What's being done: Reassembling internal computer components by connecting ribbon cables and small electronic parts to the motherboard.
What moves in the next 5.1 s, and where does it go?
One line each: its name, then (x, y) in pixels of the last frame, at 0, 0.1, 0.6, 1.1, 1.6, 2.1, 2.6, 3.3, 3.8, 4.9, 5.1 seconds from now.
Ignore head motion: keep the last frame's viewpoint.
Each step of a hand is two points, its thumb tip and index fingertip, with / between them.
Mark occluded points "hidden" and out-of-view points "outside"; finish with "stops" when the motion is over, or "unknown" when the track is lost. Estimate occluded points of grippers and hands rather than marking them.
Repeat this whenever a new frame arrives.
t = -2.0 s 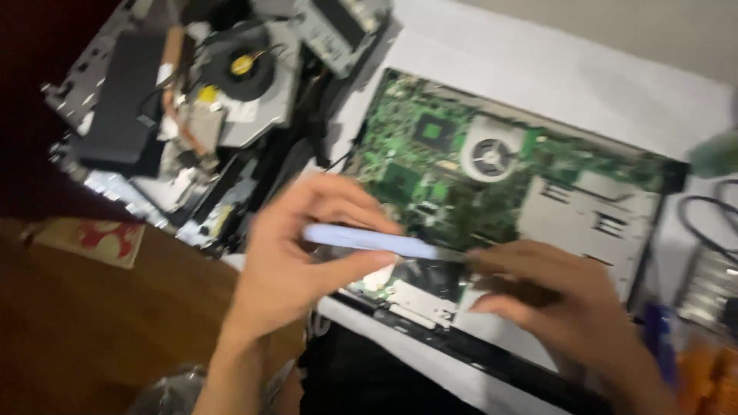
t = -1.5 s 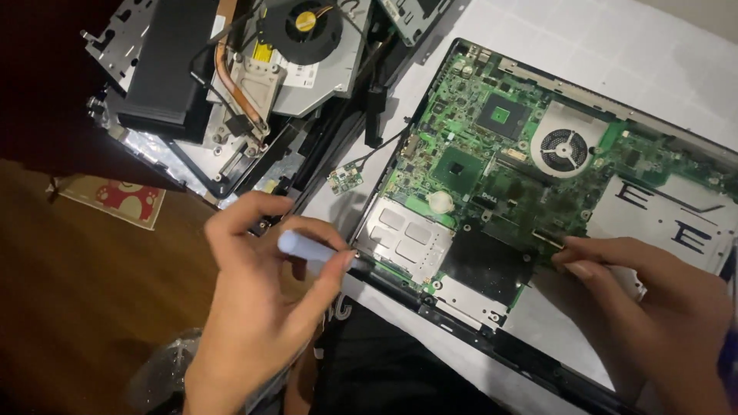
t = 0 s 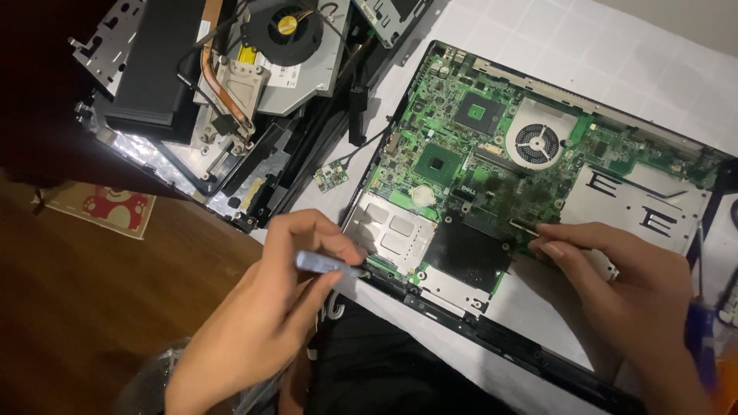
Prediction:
small light-blue cleaning brush: (329, 265) (330, 270) (343, 278) (370, 260) (343, 241) (386, 281) (383, 287) (343, 297) (346, 301) (500, 344) (504, 357)
left hand: (335, 275)/(337, 242) (332, 278)/(337, 247) (335, 296)/(356, 272) (363, 267)/(374, 237) (347, 253)/(350, 227) (377, 287)/(394, 270) (380, 296)/(390, 272) (343, 302)/(326, 284) (362, 313)/(361, 297) (510, 360)/(513, 340) (507, 365)/(520, 345)
right hand: (552, 241)/(543, 228) (554, 242)/(543, 228) (551, 240)/(543, 227) (549, 243)/(541, 228) (547, 240)/(539, 229) (546, 245)/(540, 231) (547, 244)/(541, 233) (545, 246)/(540, 232) (543, 245)/(539, 234) (539, 254)/(542, 238) (538, 254)/(542, 238)

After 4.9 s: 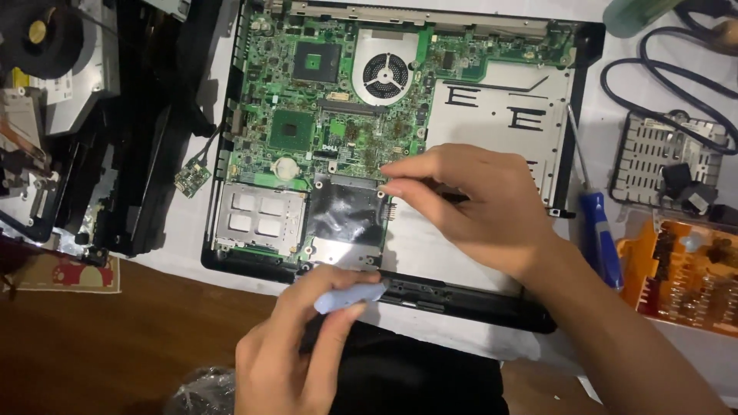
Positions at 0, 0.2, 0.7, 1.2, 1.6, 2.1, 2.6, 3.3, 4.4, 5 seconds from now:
small light-blue cleaning brush: (351, 297) (354, 309) (384, 308) (417, 309) (455, 340) (460, 306) (481, 332) (531, 336) (445, 309) (533, 326)
left hand: (360, 310)/(369, 288) (358, 316)/(371, 292) (381, 317)/(394, 290) (416, 316)/(429, 296) (446, 366)/(468, 324) (457, 322)/(467, 298) (482, 345)/(498, 314) (526, 403)/(519, 349) (384, 341)/(469, 308) (500, 332)/(537, 318)
right hand: (390, 190)/(386, 172) (389, 190)/(385, 172) (388, 190)/(386, 172) (390, 190)/(383, 171) (394, 189)/(385, 175) (394, 193)/(387, 176) (410, 176)/(393, 167) (414, 168)/(398, 165) (412, 167)/(397, 162) (413, 168)/(401, 168)

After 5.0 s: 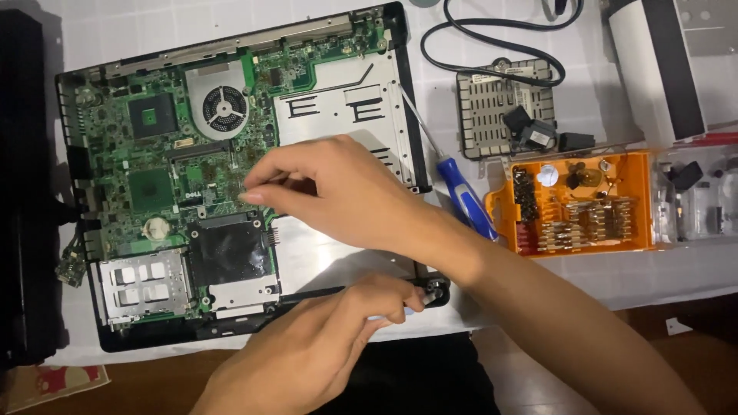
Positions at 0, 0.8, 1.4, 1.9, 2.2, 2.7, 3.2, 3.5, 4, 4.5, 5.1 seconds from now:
small light-blue cleaning brush: (407, 309) (333, 311) (337, 304) (242, 313) (218, 303) (235, 299) (140, 290) (159, 270) (169, 250) (257, 100) (344, 47)
blue-handled screwdriver: (447, 168) (447, 168) (447, 168) (447, 168) (447, 168) (444, 170) (440, 206) stops
left hand: (380, 325)/(408, 301) (331, 335)/(341, 306) (327, 316)/(336, 294) (237, 326)/(241, 304) (216, 319)/(214, 289) (238, 318)/(239, 285) (157, 301)/(134, 275) (161, 275)/(146, 254) (180, 259)/(166, 239) (253, 101)/(273, 101) (347, 51)/(352, 70)
right hand: (247, 198)/(246, 199) (248, 197)/(241, 193) (246, 196)/(239, 194) (242, 197)/(236, 192) (257, 201)/(246, 190) (419, 180)/(440, 138) (419, 207)/(421, 137) (399, 186)/(394, 116) (325, 70)/(320, 47) (375, 55)/outside (394, 46)/outside

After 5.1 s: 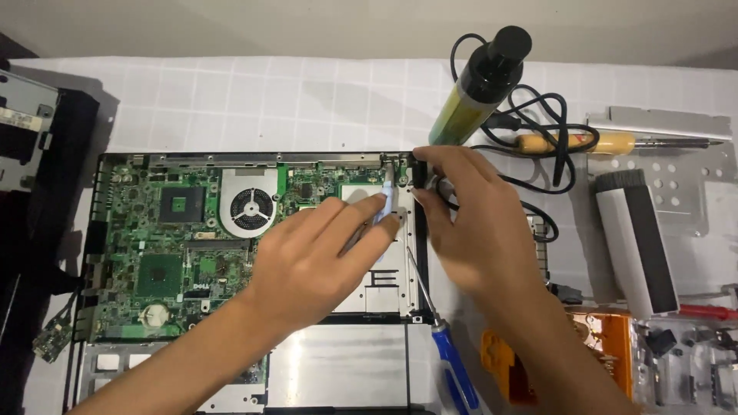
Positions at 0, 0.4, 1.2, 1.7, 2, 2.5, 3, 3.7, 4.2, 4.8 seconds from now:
small light-blue cleaning brush: (384, 202) (390, 193) (382, 174) (321, 220) (336, 290) (359, 309) (326, 301) (266, 288) (214, 298) (276, 297)
left hand: (386, 206)/(387, 222) (390, 206)/(394, 210) (391, 177)/(395, 161) (333, 239)/(338, 205) (349, 307)/(337, 286) (363, 319)/(356, 298) (274, 349)/(324, 318) (279, 303)/(274, 283) (239, 312)/(195, 278) (286, 314)/(269, 272)
right hand: (421, 190)/(419, 152) (424, 191)/(418, 152) (445, 192)/(429, 142) (438, 191)/(424, 145) (436, 190)/(425, 148) (430, 192)/(426, 146) (425, 193)/(422, 149) (420, 196)/(418, 151) (388, 292)/(361, 250) (358, 324)/(351, 322)

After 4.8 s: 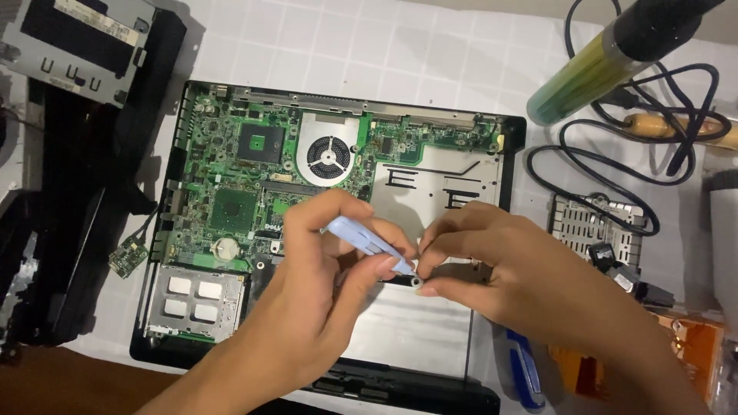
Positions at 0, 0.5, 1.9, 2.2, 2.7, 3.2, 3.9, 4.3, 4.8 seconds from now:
small light-blue cleaning brush: (371, 244) (371, 252) (404, 162) (410, 157) (423, 149) (427, 148) (442, 143) (427, 157) (393, 142)
left hand: (379, 263)/(366, 217) (379, 267)/(372, 230) (405, 171)/(403, 155) (414, 160)/(407, 160) (427, 161)/(413, 164) (416, 173)/(414, 173) (442, 158)/(437, 163) (428, 168)/(422, 170) (392, 153)/(386, 160)
right hand: (425, 290)/(415, 287) (413, 277)/(413, 274) (473, 187)/(478, 132) (472, 188)/(477, 136) (474, 188)/(476, 139) (473, 186)/(477, 142) (471, 184)/(477, 146) (471, 188)/(475, 145) (468, 191)/(475, 146)

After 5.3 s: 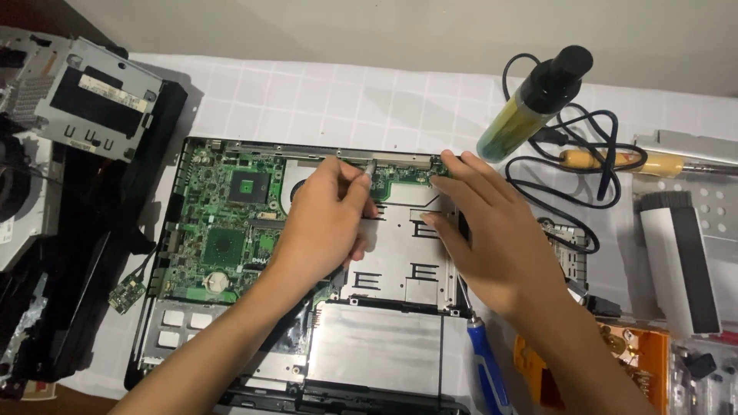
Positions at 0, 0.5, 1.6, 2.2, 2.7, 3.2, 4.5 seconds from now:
small light-blue cleaning brush: (368, 175) (365, 175) (374, 186) (338, 201) (338, 171) (311, 175) (301, 168)
left hand: (363, 177)/(362, 193) (360, 179)/(358, 194) (365, 185)/(371, 192) (329, 197)/(336, 210) (333, 172)/(332, 183) (316, 179)/(301, 177) (290, 185)/(285, 173)

